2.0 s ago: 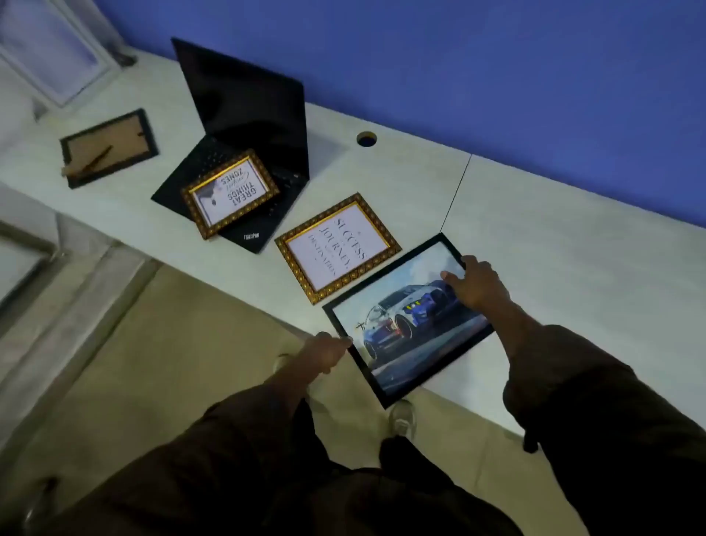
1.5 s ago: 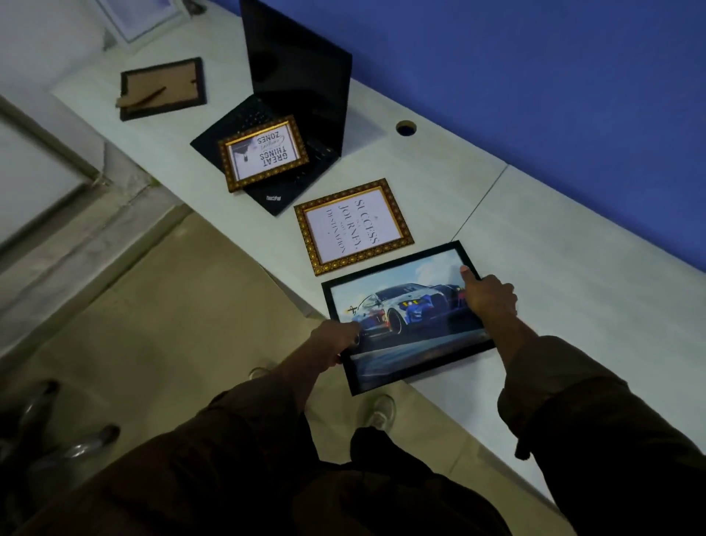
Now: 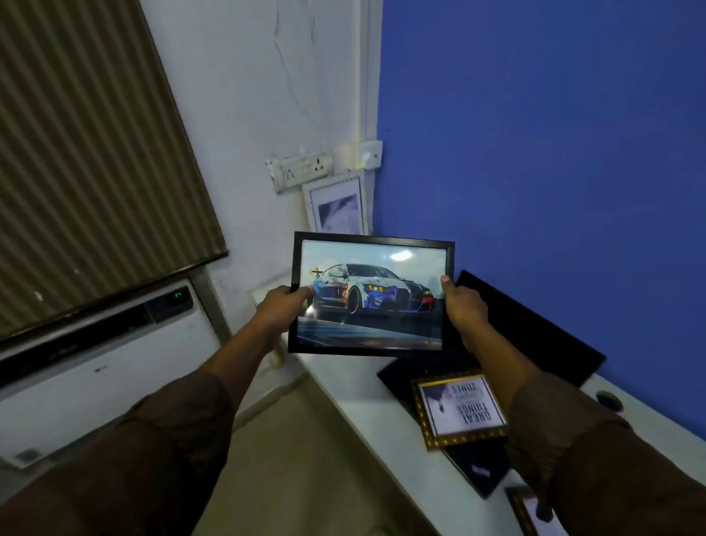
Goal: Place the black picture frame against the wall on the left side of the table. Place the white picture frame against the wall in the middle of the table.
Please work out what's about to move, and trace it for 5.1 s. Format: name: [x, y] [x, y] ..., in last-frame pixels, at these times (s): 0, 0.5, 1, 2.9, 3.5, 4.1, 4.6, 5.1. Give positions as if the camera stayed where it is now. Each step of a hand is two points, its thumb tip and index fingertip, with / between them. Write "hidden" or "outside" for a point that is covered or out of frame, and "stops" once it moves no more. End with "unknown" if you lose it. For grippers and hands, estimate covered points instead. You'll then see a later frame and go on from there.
black frame with car picture: [372, 294] [379, 201] [429, 219] [431, 242] [437, 241] stops
left hand: [312, 285]/[311, 296] [321, 170]/[331, 187] [388, 177]/[389, 195] [374, 215]/[375, 227] [318, 228]/[315, 233] [312, 228]/[309, 231] [304, 229]/[308, 230] [313, 181]/[318, 181]
right hand: [446, 275]/[449, 293] [440, 182]/[441, 209] [473, 203]/[466, 227] [423, 225]/[437, 231] [365, 219]/[375, 222] [362, 206]/[363, 199] [359, 208]/[362, 206] [381, 220]/[381, 225]

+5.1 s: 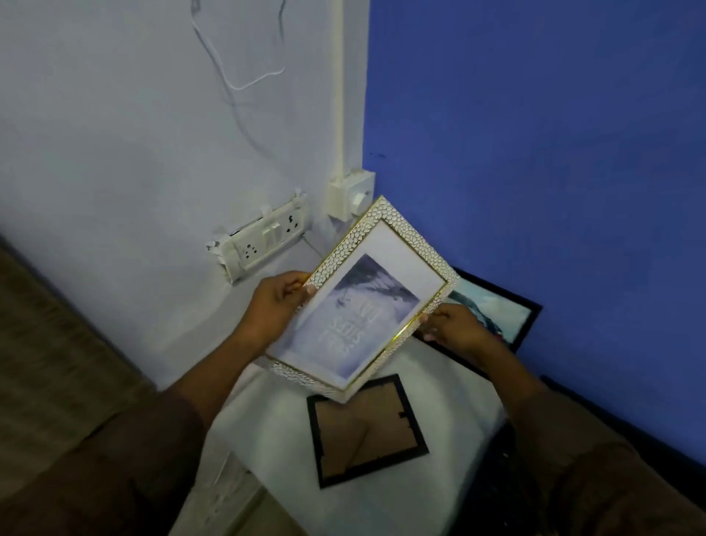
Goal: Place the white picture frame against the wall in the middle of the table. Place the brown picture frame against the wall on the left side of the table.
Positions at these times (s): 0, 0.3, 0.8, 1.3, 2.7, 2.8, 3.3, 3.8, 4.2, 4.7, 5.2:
white patterned 'Small Steps' frame: [355, 304] [379, 360] [474, 444] [648, 473] outside outside outside stops
left hand: [311, 289]/[317, 284] [396, 316]/[398, 309] [520, 404]/[521, 384] [504, 497]/[492, 509] outside outside outside outside outside outside outside
right hand: [422, 324]/[423, 331] [511, 312]/[522, 318] [563, 416]/[566, 399] outside outside outside outside outside outside outside outside

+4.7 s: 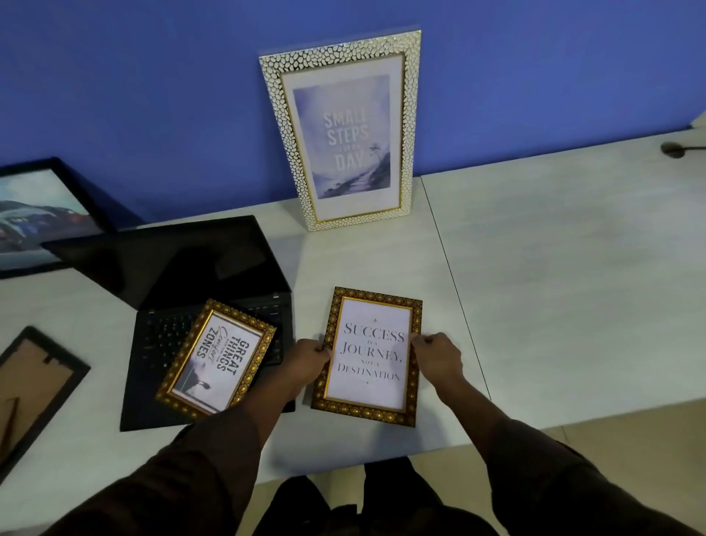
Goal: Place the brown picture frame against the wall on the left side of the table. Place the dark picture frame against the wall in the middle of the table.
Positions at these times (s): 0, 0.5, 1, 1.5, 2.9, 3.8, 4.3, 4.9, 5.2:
brown-gold 'Success is a Journey' frame: [370, 355] [320, 362] [100, 429] outside outside outside stops
dark 'Stay Focused' frame: [28, 396] [28, 396] [28, 396] [28, 396] [28, 396] [28, 396] [12, 401] outside outside
left hand: [329, 350]/[331, 362] [249, 400]/[238, 424] outside outside outside outside outside outside outside
right hand: [415, 334]/[417, 354] [352, 353]/[351, 377] [66, 443]/[68, 457] outside outside outside outside/[2, 366] outside outside

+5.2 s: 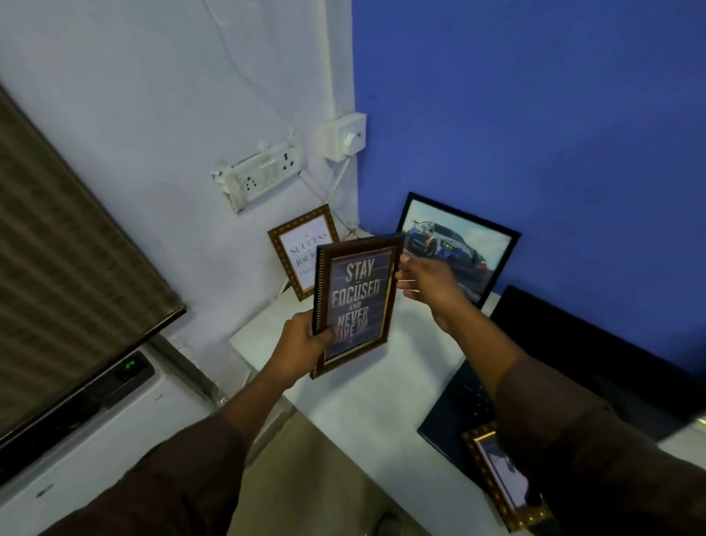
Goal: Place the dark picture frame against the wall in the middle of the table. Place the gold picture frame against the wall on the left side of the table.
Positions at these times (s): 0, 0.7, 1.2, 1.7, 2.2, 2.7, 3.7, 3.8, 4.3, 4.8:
dark 'Stay Focused' frame: [355, 303] [550, 446] outside outside outside outside stops
small gold 'Great Things' frame: [507, 475] [507, 475] [507, 475] [507, 475] [507, 475] [507, 475] [531, 462] [529, 464] [523, 441] [425, 345]
left hand: [337, 327]/[338, 318] [505, 452]/[496, 440] outside outside outside outside/[703, 507] [520, 439]/[498, 446] [521, 438]/[501, 450] [506, 387]/[486, 364] [396, 317]/[400, 324]
right hand: [403, 257]/[396, 271] [664, 457]/[621, 457] outside outside outside outside [569, 510]/[563, 509] [565, 504]/[558, 503] [587, 450]/[572, 449] [493, 324]/[480, 330]

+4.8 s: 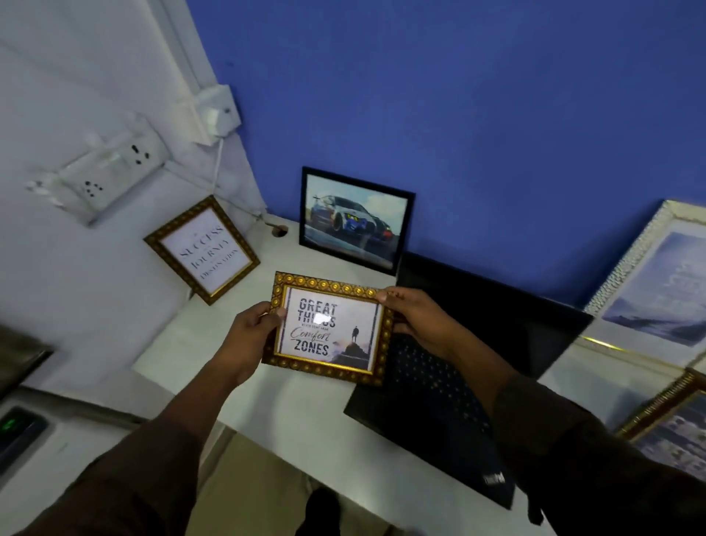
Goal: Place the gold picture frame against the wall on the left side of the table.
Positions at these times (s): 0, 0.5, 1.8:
small gold 'Great Things' frame: [329, 328] [278, 304] [290, 302]
left hand: [283, 310]/[292, 315] [210, 269]/[255, 288] [231, 268]/[259, 284]
right hand: [379, 296]/[370, 303] [304, 251]/[291, 266] [318, 255]/[314, 272]

